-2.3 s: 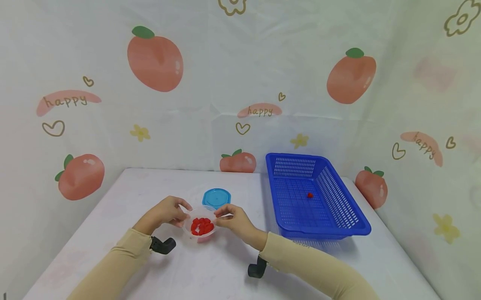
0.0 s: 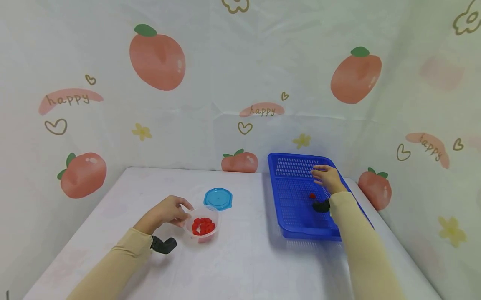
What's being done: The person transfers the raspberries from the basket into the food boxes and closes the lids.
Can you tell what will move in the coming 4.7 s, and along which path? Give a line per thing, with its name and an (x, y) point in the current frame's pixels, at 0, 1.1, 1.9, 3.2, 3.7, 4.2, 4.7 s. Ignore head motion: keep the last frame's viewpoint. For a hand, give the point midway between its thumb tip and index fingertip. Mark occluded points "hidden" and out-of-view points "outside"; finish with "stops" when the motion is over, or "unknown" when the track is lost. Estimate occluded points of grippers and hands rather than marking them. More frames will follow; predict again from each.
red raspberry: (313, 196) (313, 196) (312, 195) (298, 166) (277, 171) (246, 189) (223, 207)
right hand: (311, 170) (312, 194) (309, 198) (298, 165) (275, 172) (245, 190) (220, 209)

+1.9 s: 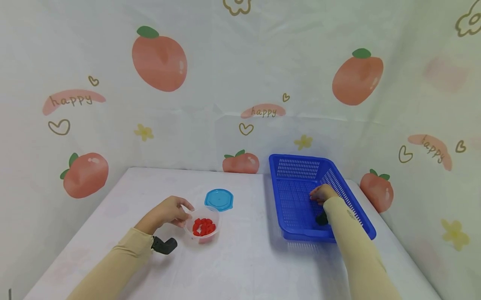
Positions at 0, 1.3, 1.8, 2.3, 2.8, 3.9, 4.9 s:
red raspberry: (313, 197) (299, 167) (278, 172) (247, 189) (224, 208) (217, 217) hidden
right hand: (310, 200) (299, 166) (275, 173) (245, 191) (221, 210) (213, 219) (214, 219)

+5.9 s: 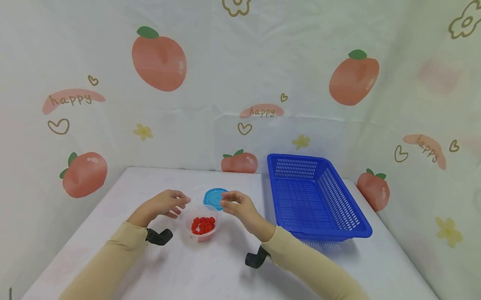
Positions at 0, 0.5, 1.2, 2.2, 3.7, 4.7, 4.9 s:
left hand: (186, 203) (196, 181) (199, 186) (201, 187) (195, 187) (194, 182) (193, 182)
right hand: (218, 200) (229, 183) (229, 187) (230, 187) (223, 198) (222, 192) (222, 187)

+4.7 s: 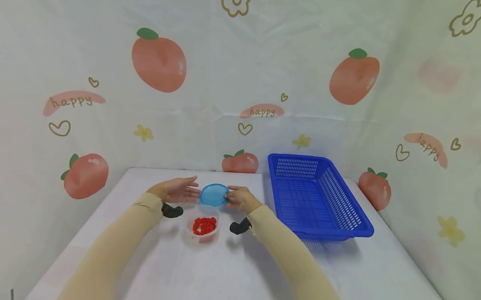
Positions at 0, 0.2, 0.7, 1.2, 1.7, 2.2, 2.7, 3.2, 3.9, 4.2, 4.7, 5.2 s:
round translucent blue lid: (214, 195) (213, 191) (211, 185) (208, 188) (205, 194) (204, 200) (203, 206) (203, 214) (203, 218) stops
left hand: (195, 183) (194, 183) (194, 180) (191, 184) (185, 195) (186, 204) (184, 205) (187, 210) (187, 214) stops
right hand: (223, 193) (223, 187) (222, 183) (221, 192) (219, 196) (218, 201) (216, 204) (214, 213) (214, 217) stops

